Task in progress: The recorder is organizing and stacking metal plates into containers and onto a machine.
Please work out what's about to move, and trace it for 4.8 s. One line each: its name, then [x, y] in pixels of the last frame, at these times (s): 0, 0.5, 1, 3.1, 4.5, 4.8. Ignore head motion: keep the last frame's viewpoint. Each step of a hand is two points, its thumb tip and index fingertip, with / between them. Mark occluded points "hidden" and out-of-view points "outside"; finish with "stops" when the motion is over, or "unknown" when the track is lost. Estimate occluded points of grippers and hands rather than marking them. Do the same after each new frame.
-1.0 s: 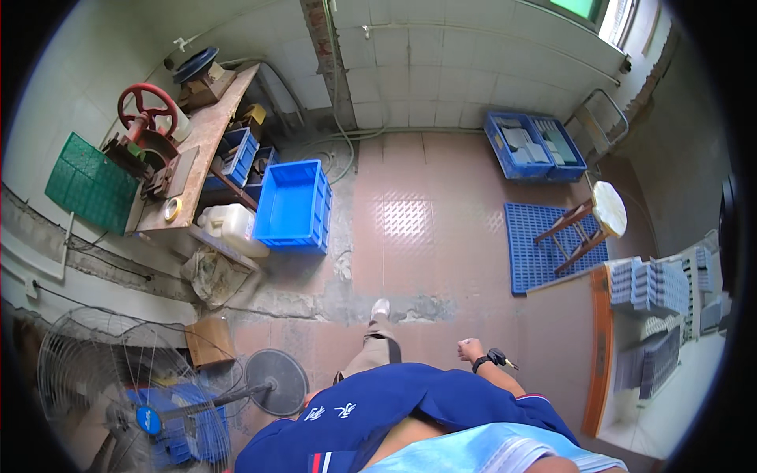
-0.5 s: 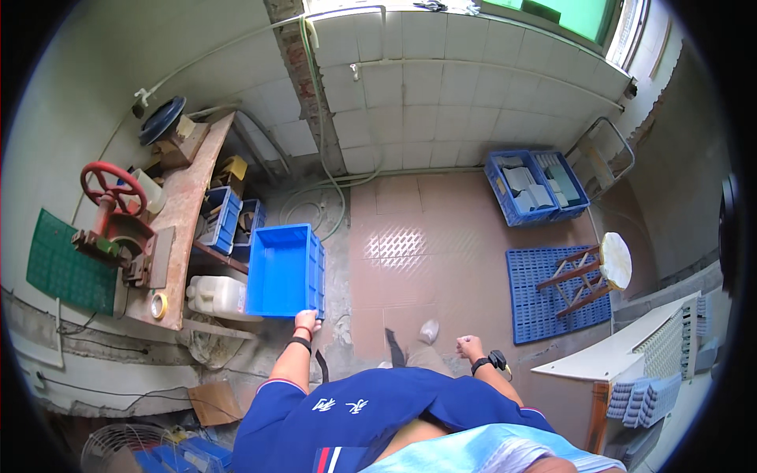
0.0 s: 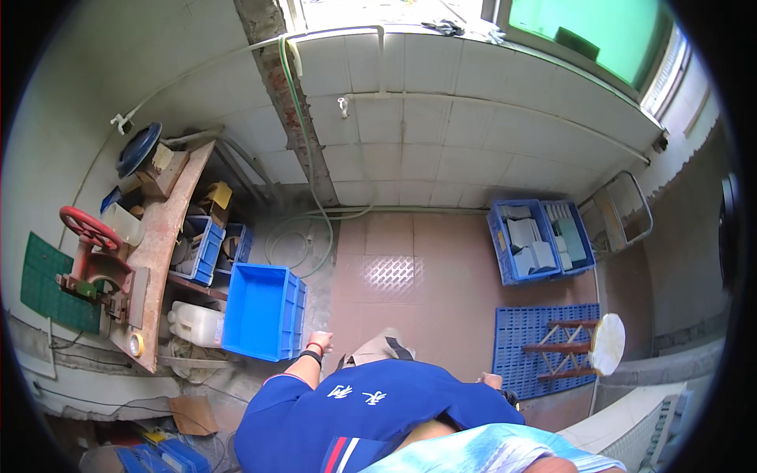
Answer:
left hand: [332, 335]/[331, 335] [362, 266]/[362, 270] [409, 194]/[408, 198] [604, 290]/[603, 289] [677, 288]/[679, 284] unknown
right hand: [481, 374]/[479, 375] [494, 304]/[492, 308] [499, 272]/[496, 275] [570, 406]/[565, 404] [589, 456]/[587, 456] [590, 452]/[588, 452]

